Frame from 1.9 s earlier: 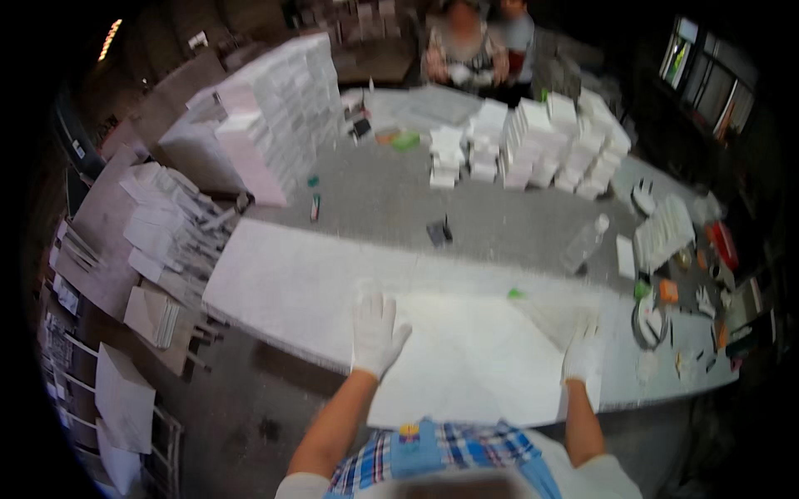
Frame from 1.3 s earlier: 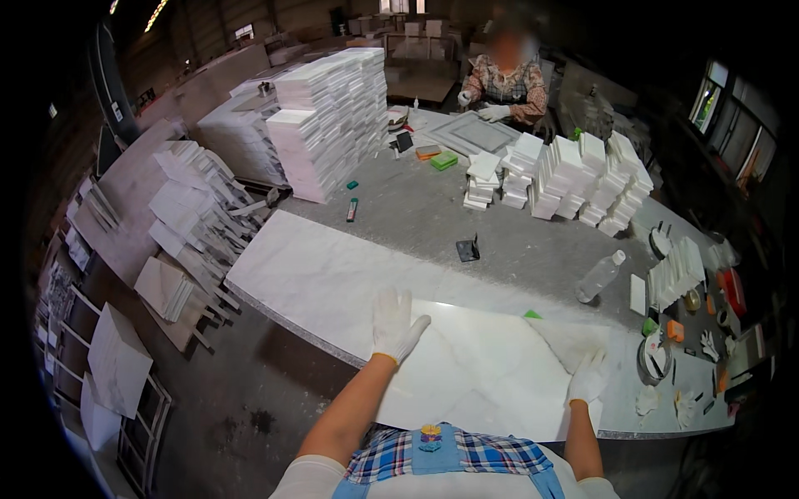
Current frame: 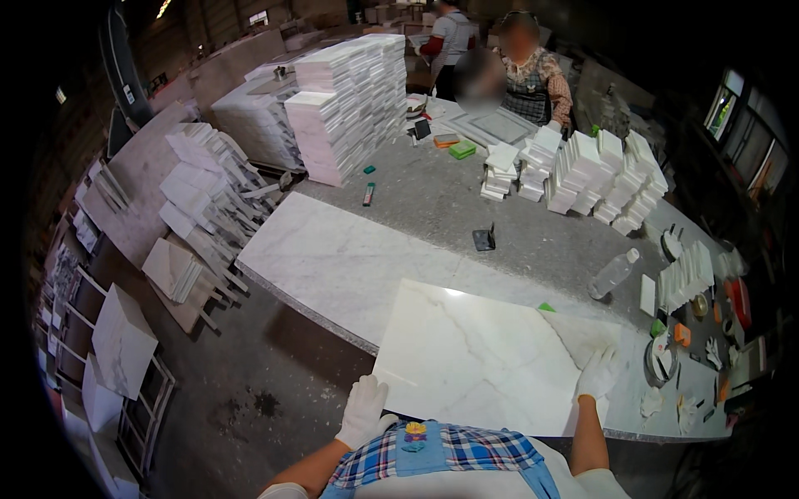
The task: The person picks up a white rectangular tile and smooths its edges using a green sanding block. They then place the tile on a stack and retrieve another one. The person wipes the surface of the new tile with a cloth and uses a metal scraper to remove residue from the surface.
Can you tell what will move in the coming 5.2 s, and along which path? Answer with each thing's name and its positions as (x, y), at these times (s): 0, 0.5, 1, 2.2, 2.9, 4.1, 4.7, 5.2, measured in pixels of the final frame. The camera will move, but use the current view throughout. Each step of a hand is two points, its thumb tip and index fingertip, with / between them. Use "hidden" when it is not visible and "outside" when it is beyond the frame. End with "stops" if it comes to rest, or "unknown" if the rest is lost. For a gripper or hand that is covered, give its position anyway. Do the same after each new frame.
white marble tile with grey corner: (493, 359) (494, 359) (482, 361) (479, 353) (482, 355) (481, 355) (477, 355) (486, 356)
left hand: (394, 418)/(384, 392) (384, 365)/(378, 373) (393, 355)/(380, 367) (384, 352)/(380, 368) (382, 352)/(378, 369) (384, 354)/(377, 369) (370, 389)/(363, 399) (375, 368)/(371, 382)
right hand: (599, 352)/(612, 346) (599, 351)/(611, 345) (523, 189)/(532, 174) (482, 272)/(497, 275) (544, 321)/(553, 312) (555, 317)/(564, 306) (585, 322)/(595, 309) (603, 321)/(614, 315)

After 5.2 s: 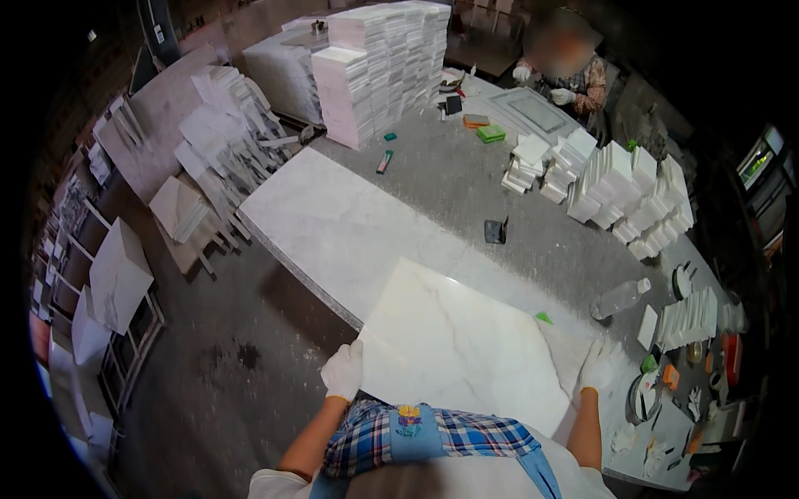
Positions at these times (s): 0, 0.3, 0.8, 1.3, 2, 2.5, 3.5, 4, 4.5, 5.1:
white marble tile with grey corner: (472, 354) (465, 348) (481, 333) (462, 342) (445, 349) (452, 347) (456, 342) (458, 343) (456, 352) (483, 370)
left hand: (357, 344)/(351, 357) (346, 355)/(351, 368) (327, 365)/(349, 380) (361, 338)/(363, 352) (364, 388)/(368, 394) (364, 367)/(368, 372) (348, 371)/(373, 385) (366, 376)/(381, 377) (343, 370)/(353, 373) (334, 366)/(332, 373)
right hand: (598, 345)/(611, 340) (619, 342)/(622, 342) (633, 341)/(627, 344) (625, 340)/(621, 344) (559, 314)/(571, 299) (543, 313)/(552, 301) (549, 313)/(558, 299) (559, 315)/(569, 304) (565, 344)/(578, 334) (583, 367)/(593, 360)

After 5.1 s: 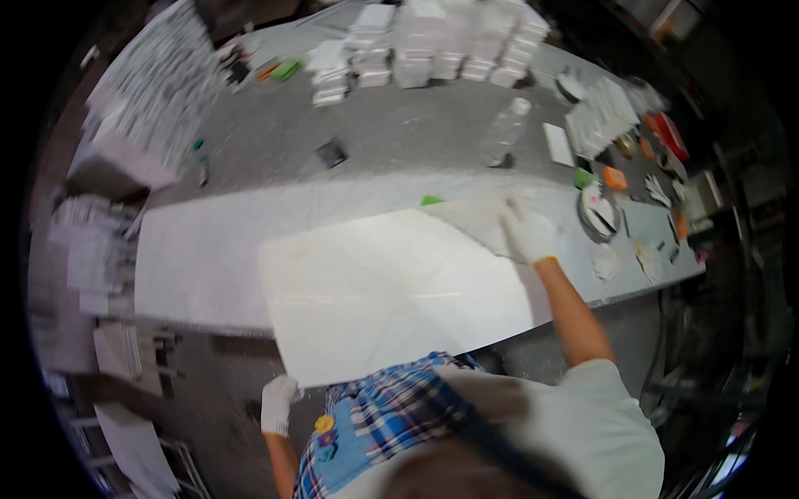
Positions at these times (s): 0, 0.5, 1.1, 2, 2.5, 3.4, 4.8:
white marble tile with grey corner: (406, 287) (411, 290) (405, 277) (409, 286) (408, 283) (357, 312) (373, 301)
green sanding block: (583, 178) hidden hidden (555, 157) (500, 184) (267, 378) (283, 375)
left hand: (290, 381)/(296, 387) (288, 391)/(295, 397) (294, 393)/(302, 397) (292, 388)/(300, 393) (285, 367)/(280, 373) (265, 374)/(268, 356) (267, 363)/(284, 355)
right hand: (505, 217)/(512, 203) (568, 167)/(566, 167) (568, 172)/(569, 164) (569, 136)/(575, 146) (517, 160)/(504, 161) (335, 323)/(332, 297) (334, 321)/(332, 289)

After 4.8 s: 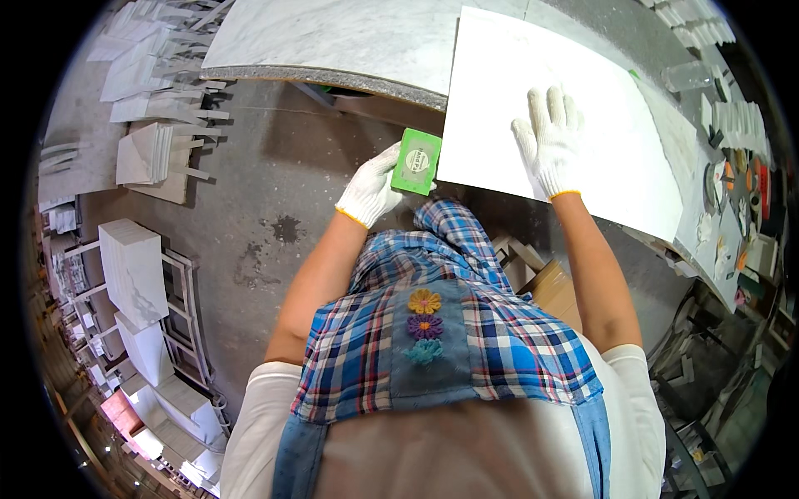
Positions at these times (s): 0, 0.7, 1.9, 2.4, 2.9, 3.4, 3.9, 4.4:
green sanding block: (417, 161) (417, 163) (428, 153) (425, 154) (423, 168) (425, 163) (431, 152) (428, 181)
left hand: (394, 143)/(417, 142) (399, 140)/(422, 150) (424, 125)/(427, 145) (417, 126)/(424, 148) (422, 134)/(424, 151) (425, 135)/(415, 142) (434, 138)/(413, 125) (431, 161)/(411, 142)

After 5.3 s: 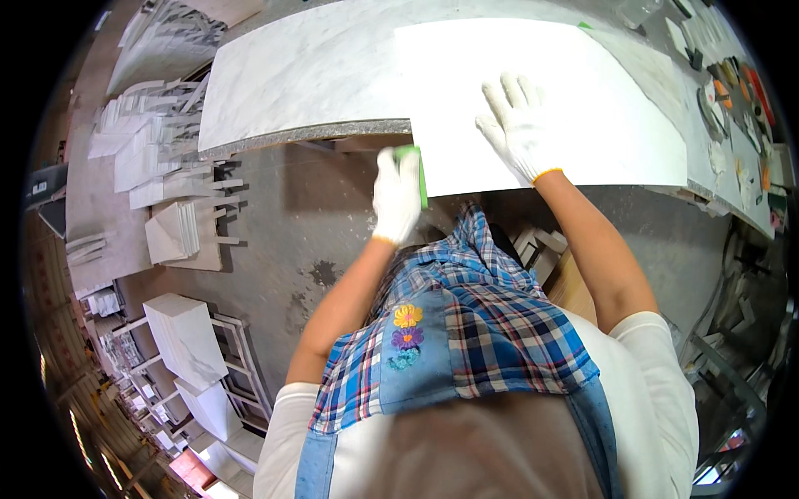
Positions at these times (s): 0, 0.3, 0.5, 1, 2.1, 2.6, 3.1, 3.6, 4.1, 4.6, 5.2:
white marble tile with grey corner: (556, 102) (550, 101) (546, 105) (541, 104) (524, 100) (526, 93) (523, 93) (522, 97) (519, 99) (520, 105) (518, 107)
green sanding block: (416, 173) (401, 195) (434, 183) (430, 163) (461, 176) (439, 176) (445, 177) (462, 180) (424, 188) (461, 185) (389, 206)
left hand: (412, 158)/(391, 153) (389, 174)/(393, 176) (406, 162)/(412, 168) (408, 147)/(415, 163) (425, 196)/(440, 192) (410, 200)/(428, 196) (418, 198)/(427, 199) (437, 192)/(430, 203) (416, 193)/(405, 211) (449, 185)/(430, 213) (371, 208)/(373, 233)
right hand: (483, 120)/(489, 86) (483, 118)/(490, 84) (486, 117)/(490, 83) (485, 117)/(489, 84) (488, 133)/(463, 96) (487, 130)/(462, 96) (486, 130)/(463, 97) (485, 130)/(462, 97) (482, 134)/(459, 101) stops

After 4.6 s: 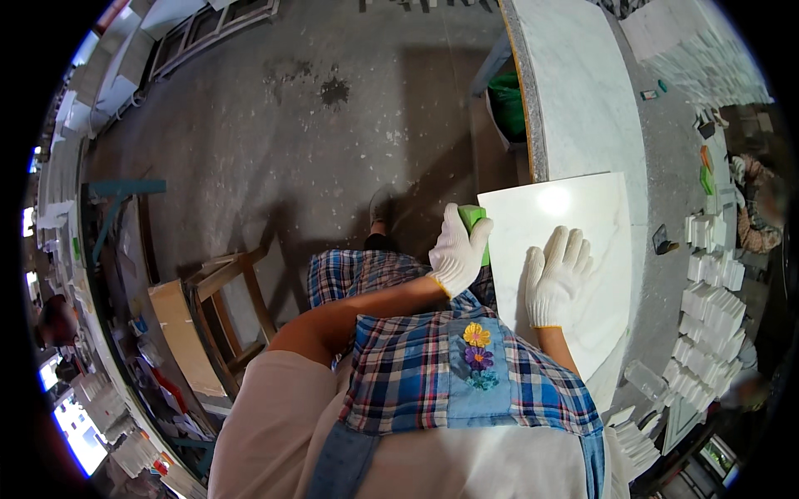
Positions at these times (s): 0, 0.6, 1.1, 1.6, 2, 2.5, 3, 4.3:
white marble tile with grey corner: (562, 282) (560, 280) (577, 303) (577, 303) (563, 313) (552, 321) (543, 326) (538, 303)
green sanding block: (477, 230) (450, 160) (483, 162) (559, 211) (648, 271) stops
left hand: (486, 220)/(451, 202) (460, 144)/(425, 144) (511, 151)/(474, 127) (534, 157)/(529, 163) (514, 164)/(495, 173) (531, 168)/(508, 178) (532, 168)/(515, 177) (533, 168)/(500, 174)
right hand: (540, 250)/(567, 230) (537, 251)/(563, 229) (515, 229)/(542, 201) (584, 238)/(585, 230) (650, 289)/(647, 286) (550, 311)/(574, 305) (515, 425)/(525, 434) (570, 419)/(574, 428)

